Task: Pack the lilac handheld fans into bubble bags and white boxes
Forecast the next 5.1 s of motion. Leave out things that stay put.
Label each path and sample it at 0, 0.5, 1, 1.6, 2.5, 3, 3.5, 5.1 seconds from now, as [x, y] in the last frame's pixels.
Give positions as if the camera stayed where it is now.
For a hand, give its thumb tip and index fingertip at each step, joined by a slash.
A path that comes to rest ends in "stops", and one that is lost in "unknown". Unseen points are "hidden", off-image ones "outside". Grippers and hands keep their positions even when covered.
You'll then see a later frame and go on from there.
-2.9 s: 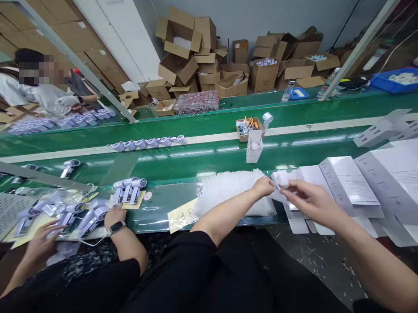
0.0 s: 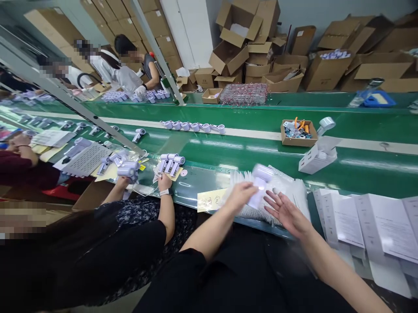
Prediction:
lilac handheld fan: [260, 183] [311, 230] [296, 238] [305, 234] [338, 248] [297, 198] [264, 166] hidden
clear bubble bag: [282, 190] [268, 190] [282, 204] [298, 194] [338, 248] [304, 200] [264, 164] hidden
left hand: [255, 189]/[256, 188] [257, 203]/[257, 204] [275, 205]/[276, 207] [282, 228]/[287, 225] [327, 262]/[317, 202] [293, 195]/[290, 185] [252, 163]/[247, 162] unknown
right hand: [285, 198]/[277, 195] [314, 226]/[306, 219] [295, 226]/[289, 218] [299, 219]/[300, 217] [366, 244]/[371, 247] [329, 229]/[325, 217] [338, 188]/[325, 186] unknown

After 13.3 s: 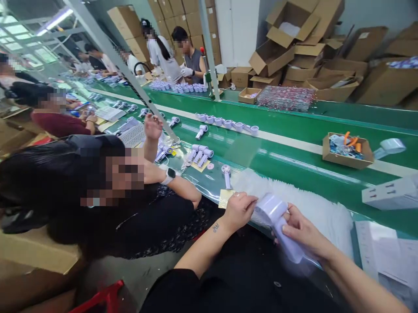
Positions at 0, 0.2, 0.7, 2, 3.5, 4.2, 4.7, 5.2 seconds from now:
lilac handheld fan: [280, 224] [302, 234] [334, 251] [350, 256] [345, 269] [376, 259] [327, 221] [302, 172]
clear bubble bag: [256, 193] [276, 186] [312, 185] [314, 198] [347, 253] [374, 253] [321, 214] [296, 170]
left hand: [254, 203]/[257, 202] [279, 207]/[282, 210] [312, 220]/[320, 221] [323, 237]/[335, 240] [330, 255]/[330, 263] [355, 271]/[363, 219] [312, 192]/[303, 194] [288, 162]/[283, 164]
right hand: [284, 225]/[276, 206] [304, 237]/[290, 208] [333, 241]/[322, 227] [361, 247]/[351, 230] [366, 280]/[366, 286] [417, 277]/[402, 273] [404, 283]/[417, 302] [387, 212]/[401, 218]

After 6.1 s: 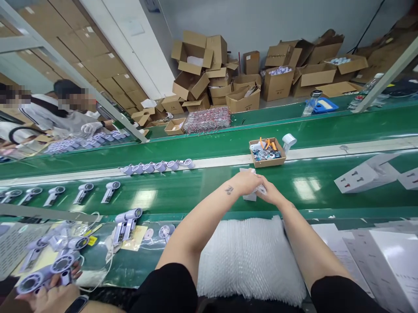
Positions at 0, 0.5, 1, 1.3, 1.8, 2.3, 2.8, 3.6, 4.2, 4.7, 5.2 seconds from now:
white product box: [251, 186] [265, 174] [271, 183] [284, 182] stops
lilac handheld fan: [166, 233] [166, 233] [166, 239] [254, 291] outside outside outside outside [253, 262] [222, 209] [241, 180]
clear bubble bag: hidden hidden hidden hidden hidden [296, 277] [282, 292] outside [251, 282] [217, 220] [241, 180]
white product box: hidden hidden hidden hidden hidden hidden hidden hidden outside [287, 202] [252, 185]
left hand: [252, 184]/[256, 186] [254, 203]/[255, 196] [174, 243]/[172, 249] outside [313, 303]/[312, 301] [292, 294]/[294, 294] outside outside [238, 270]/[232, 245] [202, 219]/[202, 218] [234, 181]/[228, 179]
right hand: [256, 192]/[252, 178] [265, 186]/[265, 174] [263, 202]/[262, 191] [260, 307]/[252, 294] outside outside outside/[301, 303] outside outside [311, 222]/[303, 213] [259, 189]/[256, 183]

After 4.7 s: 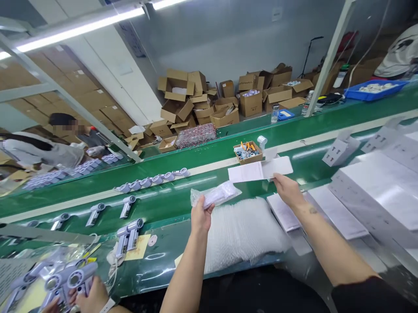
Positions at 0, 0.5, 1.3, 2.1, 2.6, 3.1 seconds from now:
lilac handheld fan: [218, 194] [231, 168] hidden hidden hidden hidden
clear bubble bag: [215, 196] [229, 168] hidden hidden hidden hidden
white product box: [258, 170] [238, 172] [240, 169] [248, 173] stops
clear bubble bag: hidden hidden hidden hidden [270, 219] [239, 228]
left hand: [204, 195]/[204, 196] [224, 168]/[220, 169] [240, 176]/[242, 172] [283, 246]/[279, 239] [266, 225]/[270, 224] [239, 246]/[240, 246]
right hand: [274, 180]/[271, 178] [244, 176]/[242, 172] [243, 179]/[241, 171] [256, 176]/[258, 173] [294, 230]/[296, 229] [254, 242]/[254, 227]

